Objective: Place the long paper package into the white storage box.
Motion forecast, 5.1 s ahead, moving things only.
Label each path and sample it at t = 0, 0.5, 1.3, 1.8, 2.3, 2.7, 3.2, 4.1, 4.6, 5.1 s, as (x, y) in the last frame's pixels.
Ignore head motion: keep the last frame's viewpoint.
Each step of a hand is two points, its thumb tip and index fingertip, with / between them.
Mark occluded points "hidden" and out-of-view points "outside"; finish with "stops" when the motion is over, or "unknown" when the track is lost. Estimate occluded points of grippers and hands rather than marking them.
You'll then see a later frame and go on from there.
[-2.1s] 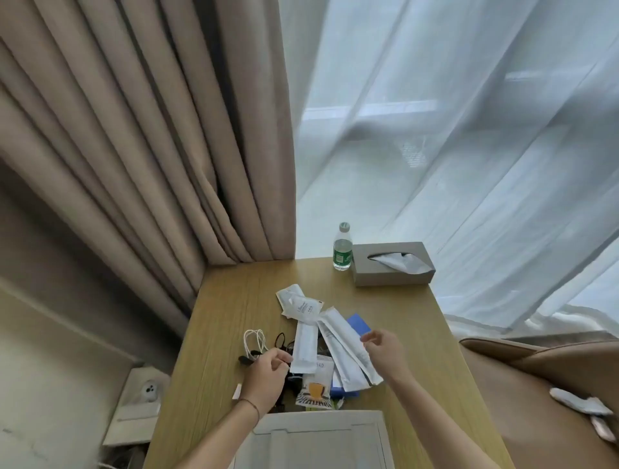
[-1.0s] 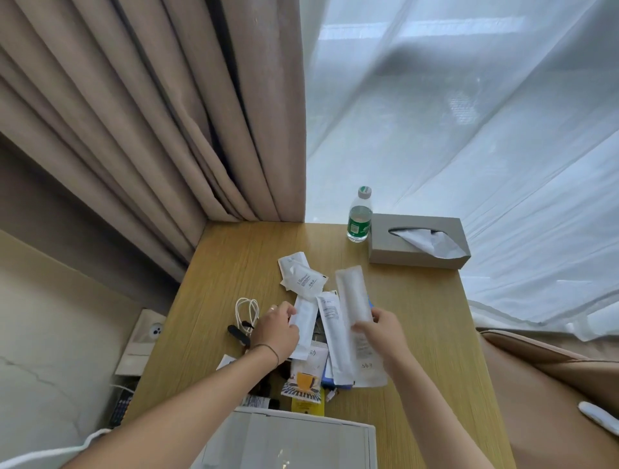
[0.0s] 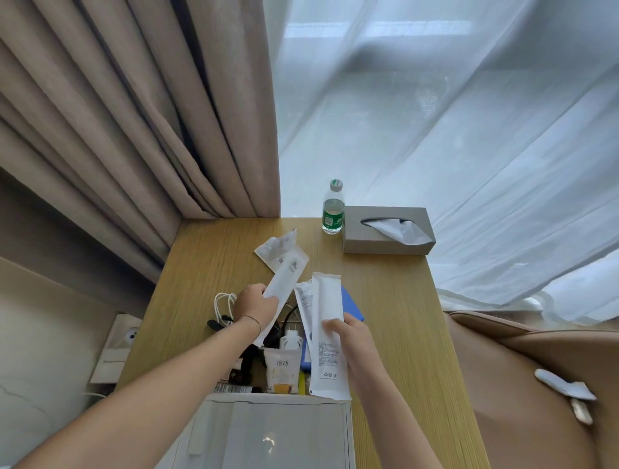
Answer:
long white paper package: (328, 336) (299, 384) outside stops
long white paper package: (279, 293) (263, 322) (188, 404) (173, 428) outside outside outside (295, 462) stops
left hand: (269, 302)/(269, 308) (253, 323)/(254, 335) (167, 414)/(172, 419) (148, 441)/(149, 443) outside outside outside (264, 462)/(265, 465) (230, 386)/(244, 388) (225, 359)/(237, 364)
right hand: (324, 326)/(318, 319) (296, 371)/(287, 363) outside outside (266, 467)/outside (297, 455)/(290, 457) (299, 462)/(289, 465) (292, 433)/(282, 438) (319, 331)/(311, 331) (310, 325)/(316, 298)

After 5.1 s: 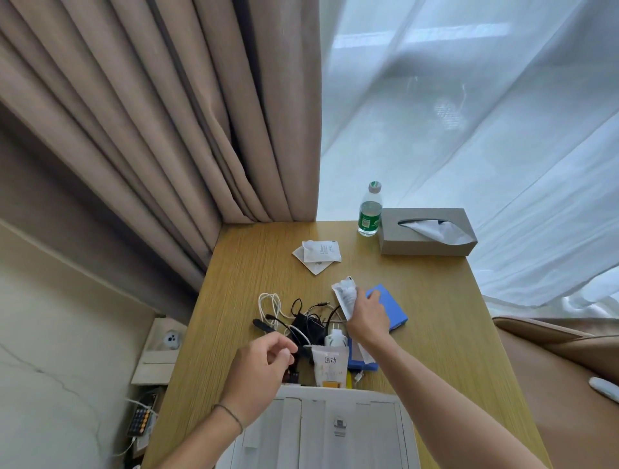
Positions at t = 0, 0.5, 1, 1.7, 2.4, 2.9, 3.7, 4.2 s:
long white paper package: (351, 311) (350, 302) (357, 304) (356, 303) (360, 350) (361, 414) outside outside
small white paper sachet: (321, 251) (321, 251) (325, 251) (332, 245) (304, 294) (285, 376) (275, 406) (280, 420)
left hand: (284, 351)/(297, 355) (304, 295)/(315, 296) (313, 255)/(317, 239) (322, 248)/(330, 232) (305, 292)/(306, 287) (281, 383)/(281, 369) (269, 418)/(268, 405) (273, 431)/(272, 422)
right hand: (355, 324)/(359, 297) (343, 286)/(345, 283) (353, 283)/(349, 284) (354, 278)/(350, 278) (356, 327)/(348, 322) (351, 400)/(348, 392) (360, 439)/(363, 456) (370, 465)/(362, 456)

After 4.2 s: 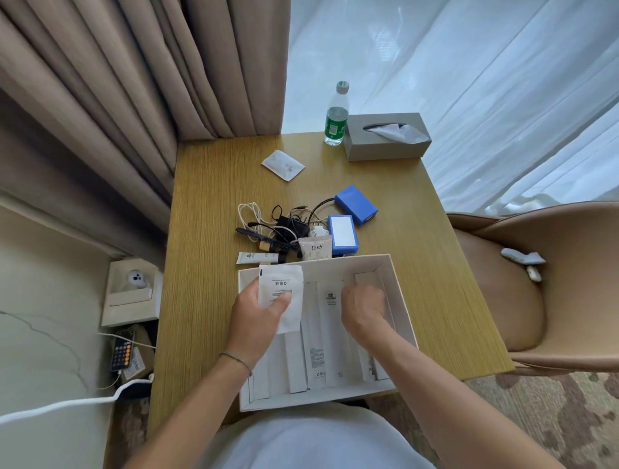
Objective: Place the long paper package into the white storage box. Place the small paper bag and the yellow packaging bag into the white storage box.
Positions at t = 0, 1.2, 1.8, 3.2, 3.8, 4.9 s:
long white paper package: (364, 353) (353, 340) stops
small white paper sachet: (281, 298) (324, 353) (324, 359) stops
small white paper sachet: (282, 164) (282, 164) (282, 164) (275, 159) (295, 179) (356, 233)
white and orange paper bag: (315, 249) (315, 249) (315, 249) (315, 249) (315, 249) (303, 235)
left hand: (287, 291)/(287, 281) (328, 346)/(330, 334) (335, 318)/(340, 306) (262, 220)/(271, 216) (291, 227)/(299, 220) (306, 241)/(290, 229)
right hand: (360, 315)/(352, 312) (358, 294)/(355, 303) (356, 262)/(353, 269) (286, 174)/(283, 162) (295, 187)/(297, 189) (357, 244)/(344, 226)

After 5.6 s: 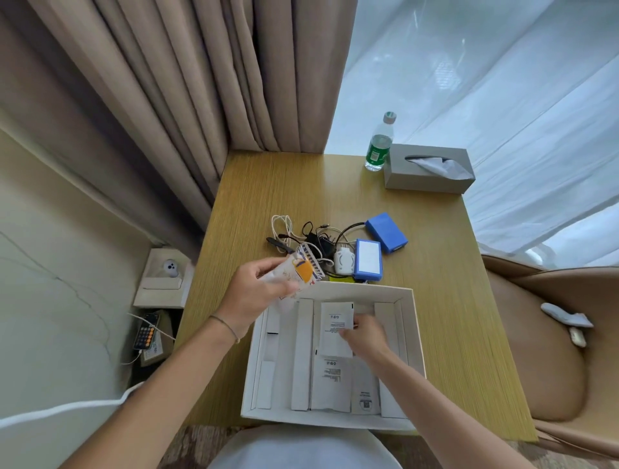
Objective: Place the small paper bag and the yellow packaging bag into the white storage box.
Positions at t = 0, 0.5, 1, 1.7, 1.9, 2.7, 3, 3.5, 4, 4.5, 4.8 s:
white and orange paper bag: (295, 271) (300, 304) (336, 334) (361, 326) (359, 327) (354, 329) stops
yellow packet: (340, 279) (340, 279) (340, 279) (340, 279) (340, 279) (340, 279) (341, 289) (337, 290) (342, 252) (350, 259) (350, 266)
left hand: (299, 288)/(295, 263) (301, 302)/(301, 294) (331, 337)/(334, 327) (358, 326)/(356, 333) (356, 325)/(356, 329) (296, 247)/(304, 246) (290, 252)/(297, 250) (286, 257)/(291, 257) (287, 268)/(299, 268) (294, 280)/(295, 274) (293, 282)/(290, 275)
right hand: (341, 329)/(335, 323) (335, 321)/(344, 322) (391, 304)/(383, 314) (404, 318)/(389, 318) (396, 307)/(382, 311) (346, 271)/(325, 275) (342, 283)/(327, 278) (337, 282)/(330, 278) (339, 249)/(335, 248) (348, 251)/(352, 244) (347, 257)/(349, 258)

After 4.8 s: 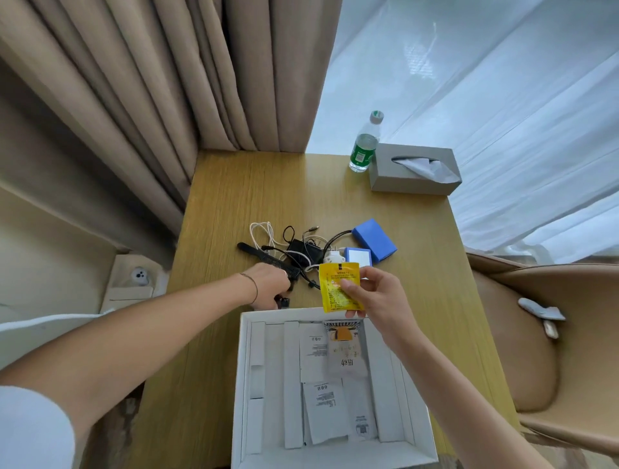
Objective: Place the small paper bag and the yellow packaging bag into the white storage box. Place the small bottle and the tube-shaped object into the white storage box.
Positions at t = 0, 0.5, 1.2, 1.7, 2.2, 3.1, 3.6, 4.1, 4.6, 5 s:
yellow packet: (340, 286) (347, 338) (356, 409) stops
small brown bottle: (280, 301) (283, 267) (289, 323) (280, 374) (273, 418) stops
white tube with black cap: (273, 288) (273, 288) (273, 288) (273, 288) (273, 288) (273, 288) (273, 288) (255, 285) (280, 263) (295, 272)
left hand: (278, 302)/(274, 293) (290, 264)/(284, 259) (297, 323)/(294, 312) (293, 371)/(292, 361) (281, 413)/(277, 398) (302, 372)/(306, 352) (241, 294)/(250, 289) (216, 301)/(224, 297) (253, 299)/(260, 298) (276, 311)/(276, 307)
right hand: (340, 282)/(342, 282) (354, 328)/(347, 336) (379, 391)/(372, 395) (370, 383)/(366, 386) (336, 379)/(334, 368) (311, 296)/(302, 300) (286, 274)/(281, 275) (273, 290)/(272, 282) (272, 273)/(280, 280) (287, 282)/(296, 289)

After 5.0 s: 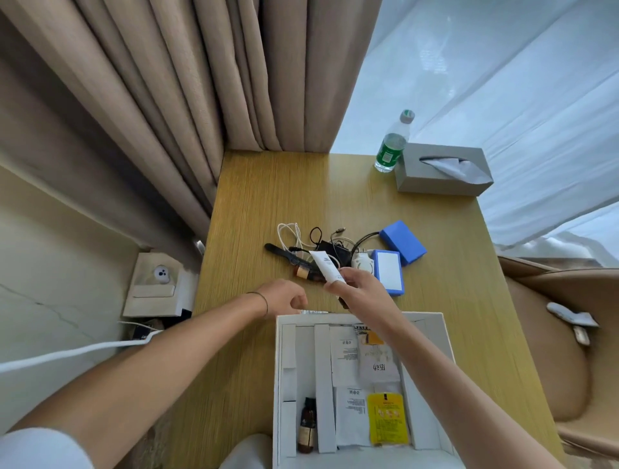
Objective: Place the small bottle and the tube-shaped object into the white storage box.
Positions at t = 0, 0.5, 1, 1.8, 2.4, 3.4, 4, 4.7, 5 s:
white tube with black cap: (332, 276) (334, 289) (327, 333) (304, 368) (306, 390) (307, 396) (307, 396) hidden hidden
white printed tube with black cap: (314, 311) (300, 303) (285, 294) (220, 347) (241, 360) (315, 373) (300, 368) (302, 359) (303, 360)
left hand: (306, 313)/(306, 309) (303, 320)/(300, 318) (274, 284)/(279, 296) (221, 332)/(225, 329) (238, 350)/(245, 342) (273, 366)/(272, 354) (281, 377)/(275, 351) (281, 375)/(274, 353) (271, 352)/(270, 342)
right hand: (324, 286)/(331, 293) (328, 296)/(334, 309) (316, 350)/(317, 344) (294, 373)/(310, 383) (308, 355)/(307, 366) (323, 335)/(325, 343) (296, 339)/(308, 342) (299, 354)/(314, 348) (302, 341)/(310, 350)

